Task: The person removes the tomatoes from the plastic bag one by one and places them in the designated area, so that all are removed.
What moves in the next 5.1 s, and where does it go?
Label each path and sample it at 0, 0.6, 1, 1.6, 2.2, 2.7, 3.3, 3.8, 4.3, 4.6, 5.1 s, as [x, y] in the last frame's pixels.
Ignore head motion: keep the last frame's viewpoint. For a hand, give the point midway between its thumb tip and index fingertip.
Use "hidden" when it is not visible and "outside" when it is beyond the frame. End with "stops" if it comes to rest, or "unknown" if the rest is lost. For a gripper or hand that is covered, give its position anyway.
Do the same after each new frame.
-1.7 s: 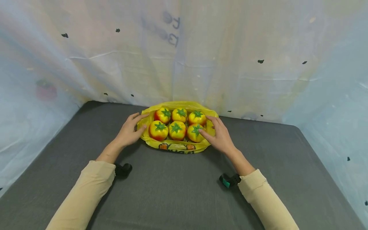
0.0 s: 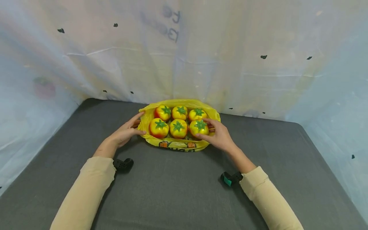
yellow-red tomato: [199, 128] [206, 123] [218, 119] [227, 117] [233, 116] [233, 119] [230, 120] stops
right hand: [198, 127] [206, 122] [217, 117] [228, 115] [235, 114] [235, 117] [232, 117] [235, 115] [232, 111] [222, 108] [209, 108]

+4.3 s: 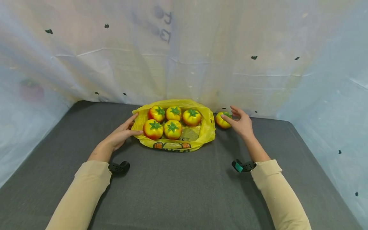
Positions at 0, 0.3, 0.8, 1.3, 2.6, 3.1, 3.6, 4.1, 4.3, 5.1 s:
yellow-red tomato: [191, 117] [191, 117] [191, 117] [191, 118] [193, 116] [198, 112] [204, 111] [214, 110] [218, 110] [228, 110]
right hand: [225, 110] [216, 108] [203, 108] [194, 113] [193, 115] [199, 111] [204, 110] [214, 109] [218, 109] [229, 109]

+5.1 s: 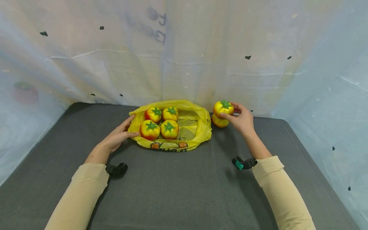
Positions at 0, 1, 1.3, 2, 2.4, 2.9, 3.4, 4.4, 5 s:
yellow-red tomato: [223, 109] [234, 111] [236, 112] [241, 116] [240, 120] stops
right hand: [224, 108] [236, 109] [238, 110] [243, 115] [242, 118] [242, 120] [243, 120] [245, 116] [239, 112]

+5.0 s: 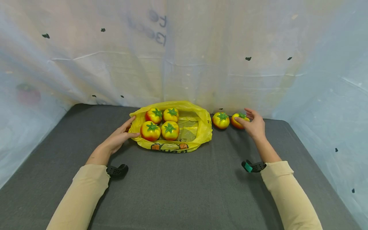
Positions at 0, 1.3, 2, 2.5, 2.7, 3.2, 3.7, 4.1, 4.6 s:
right hand: [239, 113] [213, 117] [201, 122] [191, 124] [187, 124] [179, 127] [173, 129] [169, 129] [169, 129]

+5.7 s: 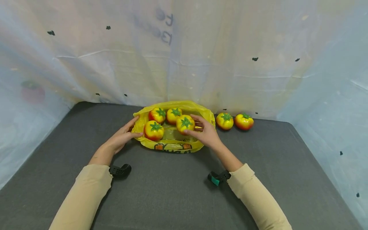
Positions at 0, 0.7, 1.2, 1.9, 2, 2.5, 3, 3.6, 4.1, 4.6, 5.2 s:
yellow-red tomato: [185, 125] [198, 123] [205, 121] [215, 118] [217, 118] [223, 116] [228, 116] [240, 115] [245, 116] [252, 117] [258, 118]
right hand: [184, 124] [198, 122] [205, 120] [215, 117] [217, 116] [224, 114] [229, 114] [243, 113] [248, 114] [255, 114] [261, 115]

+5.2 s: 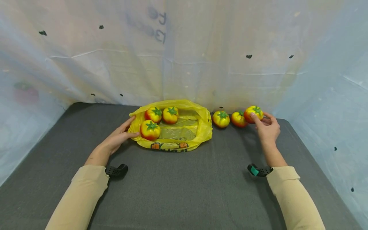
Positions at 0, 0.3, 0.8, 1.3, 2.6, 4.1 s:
yellow-red tomato: [254, 115] [258, 116] [260, 118] stops
right hand: [257, 113] [260, 114] [263, 116] [264, 119] [265, 120] [254, 117]

